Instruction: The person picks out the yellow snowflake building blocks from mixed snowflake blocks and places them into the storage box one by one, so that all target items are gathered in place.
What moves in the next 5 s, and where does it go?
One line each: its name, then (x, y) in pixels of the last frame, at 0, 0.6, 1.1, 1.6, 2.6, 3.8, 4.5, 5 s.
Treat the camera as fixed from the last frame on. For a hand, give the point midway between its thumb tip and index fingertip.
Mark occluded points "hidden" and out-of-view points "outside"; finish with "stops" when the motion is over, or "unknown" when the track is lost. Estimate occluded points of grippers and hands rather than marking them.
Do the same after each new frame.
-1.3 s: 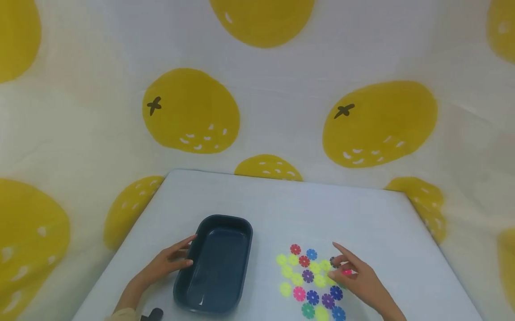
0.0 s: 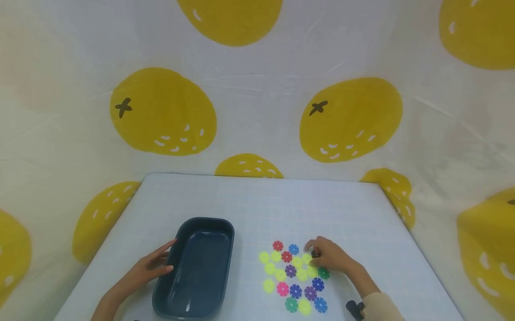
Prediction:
yellow snowflake block: (307, 258) (307, 258) (310, 259) (310, 255) (271, 251) (225, 232) (211, 232) (206, 233)
right hand: (308, 260) (307, 260) (307, 261) (307, 260) (271, 252) (225, 233) (211, 232) (206, 234)

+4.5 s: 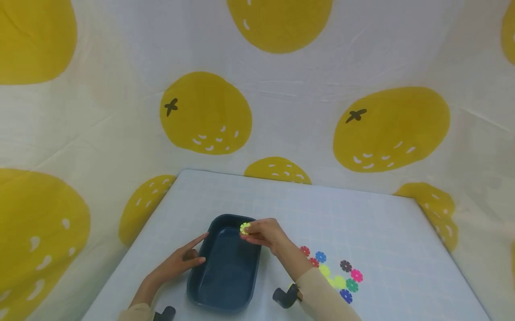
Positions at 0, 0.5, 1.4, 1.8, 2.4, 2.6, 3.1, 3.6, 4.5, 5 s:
yellow snowflake block: (245, 229) (240, 230) (229, 227) (227, 228) (227, 231) stops
right hand: (243, 229) (238, 231) (227, 229) (225, 230) (226, 233) (227, 235) (225, 238) (227, 235) (219, 226) (252, 231)

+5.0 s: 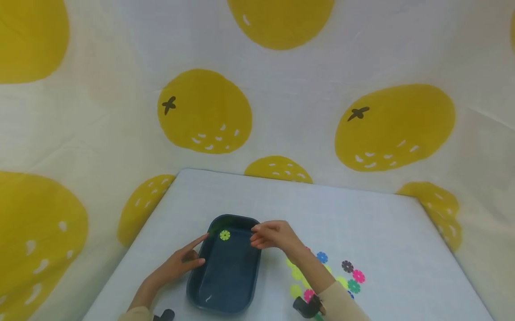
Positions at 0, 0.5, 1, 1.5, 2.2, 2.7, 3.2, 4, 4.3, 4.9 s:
yellow snowflake block: (303, 263) (303, 263) (303, 263) (303, 263) (303, 263) (306, 263) (305, 253) (297, 254) (296, 253) (282, 252)
right hand: (252, 232) (293, 256) (304, 262) (302, 263) (302, 265) (303, 267) (301, 258) (298, 254) (296, 254) (280, 252)

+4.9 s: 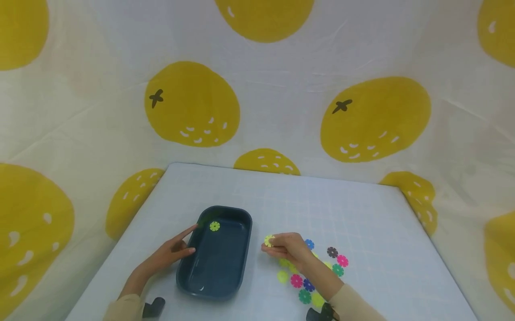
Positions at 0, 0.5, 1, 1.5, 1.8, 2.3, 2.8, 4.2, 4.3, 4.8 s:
yellow snowflake block: (270, 241) (259, 240) (243, 236) (229, 234) (225, 230) (214, 227) (210, 225) (209, 236) stops
right hand: (268, 241) (256, 239) (239, 236) (226, 234) (222, 231) (212, 228) (208, 226) (219, 233) stops

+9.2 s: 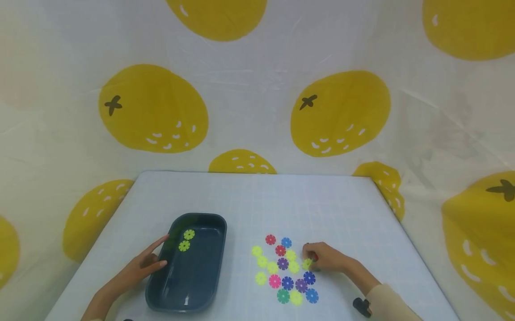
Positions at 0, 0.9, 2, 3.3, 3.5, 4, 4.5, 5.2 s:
yellow snowflake block: (307, 264) (307, 261) (286, 262) (265, 264) (263, 263) (256, 265) (248, 264) (242, 263)
right hand: (307, 268) (307, 265) (286, 265) (264, 267) (261, 267) (252, 267) (244, 266) (237, 265)

